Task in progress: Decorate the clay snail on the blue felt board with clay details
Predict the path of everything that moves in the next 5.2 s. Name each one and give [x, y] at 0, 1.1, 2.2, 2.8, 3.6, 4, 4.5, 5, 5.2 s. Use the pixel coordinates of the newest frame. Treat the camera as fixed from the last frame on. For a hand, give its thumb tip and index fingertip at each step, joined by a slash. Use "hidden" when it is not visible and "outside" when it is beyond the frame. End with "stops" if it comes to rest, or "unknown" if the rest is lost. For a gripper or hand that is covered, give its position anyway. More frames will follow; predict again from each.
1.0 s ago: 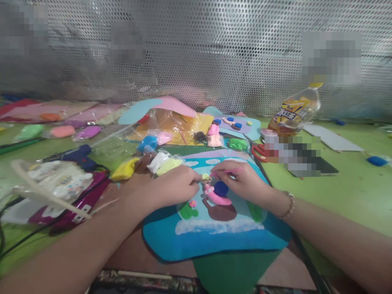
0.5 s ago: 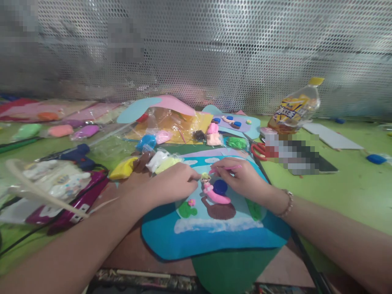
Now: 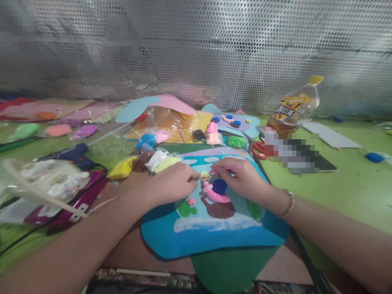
pink clay sculpting tool: [224, 170] [225, 165] [226, 165] [225, 164] [226, 164] [226, 164] [226, 162] [219, 172] [218, 173]
left hand: [192, 183]/[198, 190] [191, 179]/[197, 186] [191, 177]/[197, 182] [190, 178]/[195, 183] [191, 179]/[194, 185] [192, 179]/[193, 185] [190, 178]/[190, 185] [191, 175]/[193, 180] [191, 175]/[191, 180]
right hand: [219, 169]/[211, 172] [218, 166]/[221, 162] [218, 167]/[221, 163] [218, 168]/[221, 164] [219, 167]/[220, 164] [219, 167]/[220, 163] [220, 164]/[222, 163] [211, 173]/[203, 178] [210, 174]/[202, 180]

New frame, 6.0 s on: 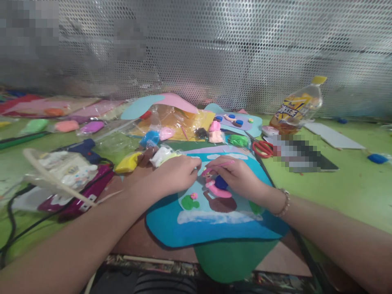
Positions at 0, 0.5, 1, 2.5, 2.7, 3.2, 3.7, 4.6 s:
pink clay sculpting tool: [219, 167] [218, 166] [218, 164] [223, 164] [223, 164] [222, 163] [222, 164] [226, 159]
left hand: [194, 171]/[196, 175] [194, 171]/[196, 175] [193, 171]/[195, 174] [191, 185]/[196, 182] [191, 185]/[198, 180] [187, 182]/[196, 174] [191, 181]/[194, 178] [195, 181]/[200, 180]
right hand: [216, 166]/[207, 174] [215, 166]/[207, 173] [216, 165]/[206, 164] [218, 165]/[212, 170] [218, 165]/[212, 171] [218, 165]/[212, 170] [216, 166]/[209, 171] [222, 159]/[218, 165]

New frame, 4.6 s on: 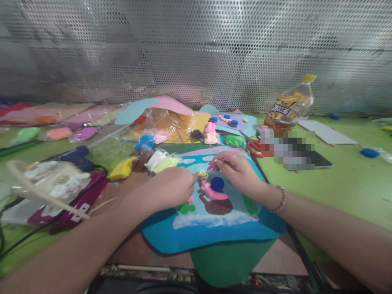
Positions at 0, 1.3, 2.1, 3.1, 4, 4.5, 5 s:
left hand: [191, 184]/[197, 182] [192, 179]/[201, 177] [194, 181]/[206, 181] [194, 180]/[204, 182] [193, 178]/[206, 180] [193, 179]/[207, 179] [193, 169]/[195, 172]

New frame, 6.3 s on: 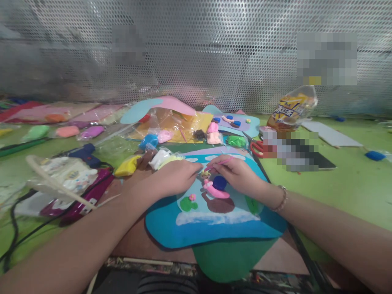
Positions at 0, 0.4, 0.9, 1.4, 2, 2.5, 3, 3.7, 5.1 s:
right hand: [217, 166]/[208, 168] [217, 164]/[209, 168] [215, 166]/[206, 170] [216, 165]/[208, 171] [217, 164]/[208, 169] [216, 163]/[208, 168] [216, 164]/[208, 168] [215, 164]/[207, 167] [220, 154]/[214, 161]

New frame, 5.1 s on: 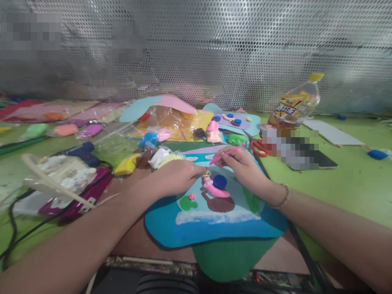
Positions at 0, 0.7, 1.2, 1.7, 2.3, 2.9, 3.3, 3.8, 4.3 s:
pink clay sculpting tool: [223, 157] [221, 160] [221, 162] [224, 164] [224, 166] [222, 164] [222, 166] [222, 168] [222, 169]
right hand: [220, 152]/[214, 160] [220, 159]/[213, 163] [219, 164]/[211, 166] [218, 165]/[214, 172] [220, 166]/[212, 173] [219, 164]/[214, 169] [220, 166]/[213, 171] stops

